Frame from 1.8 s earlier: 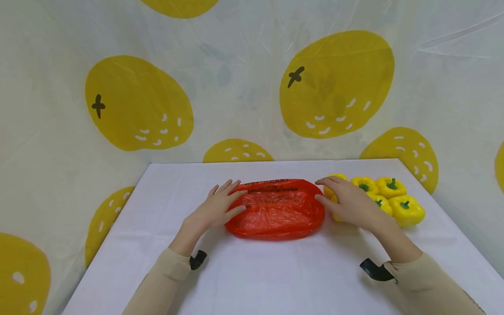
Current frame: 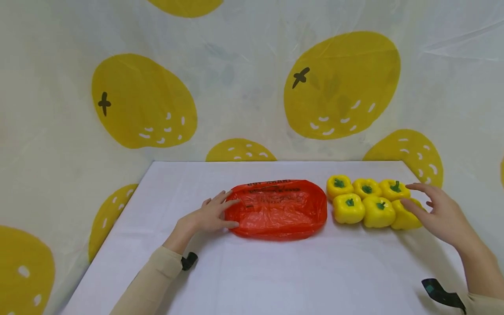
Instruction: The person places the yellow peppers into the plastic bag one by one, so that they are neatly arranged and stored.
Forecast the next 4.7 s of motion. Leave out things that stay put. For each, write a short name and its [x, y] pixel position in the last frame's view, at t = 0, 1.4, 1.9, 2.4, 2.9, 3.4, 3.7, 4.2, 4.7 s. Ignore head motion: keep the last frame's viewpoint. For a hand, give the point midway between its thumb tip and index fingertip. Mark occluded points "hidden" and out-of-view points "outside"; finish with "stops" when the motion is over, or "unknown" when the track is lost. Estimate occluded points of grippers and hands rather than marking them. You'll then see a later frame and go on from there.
yellow bell pepper: [406, 216] [410, 214] [412, 216] [416, 214] [416, 209] [419, 201] [409, 194] [381, 188] [359, 189]
right hand: [411, 194] [414, 208] [418, 211] [426, 209] [426, 202] [429, 195] [421, 187] [391, 183] [367, 185]

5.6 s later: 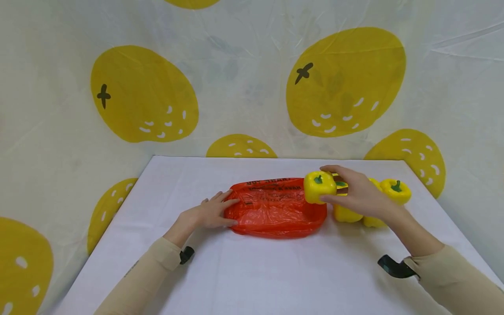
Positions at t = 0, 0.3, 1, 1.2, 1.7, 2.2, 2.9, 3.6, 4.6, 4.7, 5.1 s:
yellow bell pepper: [320, 187] [310, 189] [284, 188] [276, 189] [261, 189] [254, 190] stops
right hand: [325, 185] [314, 186] [288, 185] [281, 186] [264, 186] [258, 187] [258, 188] [272, 182] [311, 177] [316, 177] [340, 176]

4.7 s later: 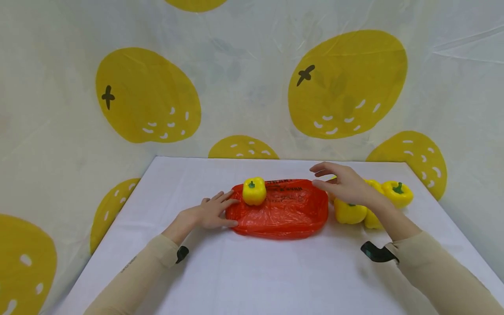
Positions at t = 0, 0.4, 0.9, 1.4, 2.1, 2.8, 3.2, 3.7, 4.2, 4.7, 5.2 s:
yellow bell pepper: [398, 194] [398, 194] [398, 194] [398, 194] [398, 194] [396, 194] [395, 194] [398, 196] [404, 196] [404, 185] [392, 172]
right hand: [318, 178] [341, 177] [372, 173] [396, 173] [407, 180] [401, 189] [403, 191] [406, 192] [415, 191] [413, 178] [399, 165]

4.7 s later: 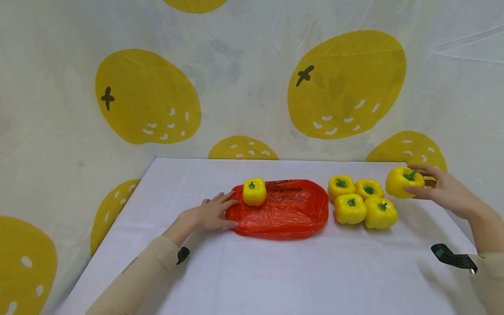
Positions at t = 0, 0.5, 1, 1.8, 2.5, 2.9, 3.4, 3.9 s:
yellow bell pepper: [404, 183] [391, 169] [364, 167] [325, 175] [296, 193] [282, 203] [267, 211] [260, 216]
right hand: [413, 177] [399, 164] [369, 164] [330, 173] [299, 192] [286, 202] [271, 210] [263, 215]

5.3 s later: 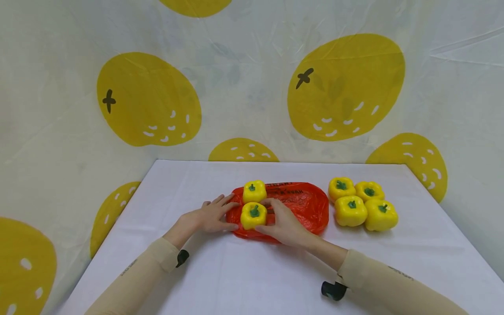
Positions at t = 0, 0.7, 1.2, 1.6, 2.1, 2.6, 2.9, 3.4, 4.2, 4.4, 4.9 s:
right hand: [263, 216] [264, 215] [277, 216] [294, 215] [320, 206] [354, 194] [371, 193] [393, 190] [395, 202] [393, 206] [391, 211]

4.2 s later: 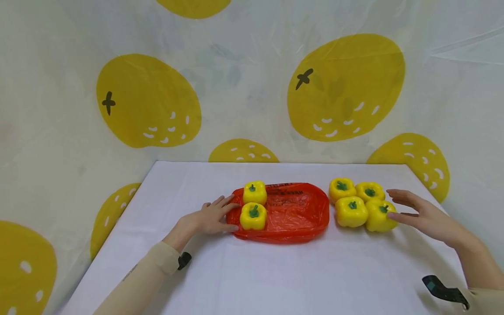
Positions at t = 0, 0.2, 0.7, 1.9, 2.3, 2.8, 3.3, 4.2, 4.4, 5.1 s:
yellow bell pepper: [381, 216] [381, 216] [380, 216] [384, 197] [363, 187] [343, 179] [318, 183] [285, 192] [282, 193] [278, 195]
yellow bell pepper: [351, 212] [351, 212] [351, 212] [351, 212] [351, 212] [359, 212] [385, 223] [374, 216] stops
right hand: [396, 202] [394, 206] [392, 211] [399, 194] [379, 184] [361, 176] [330, 179] [294, 190] [291, 190] [286, 193]

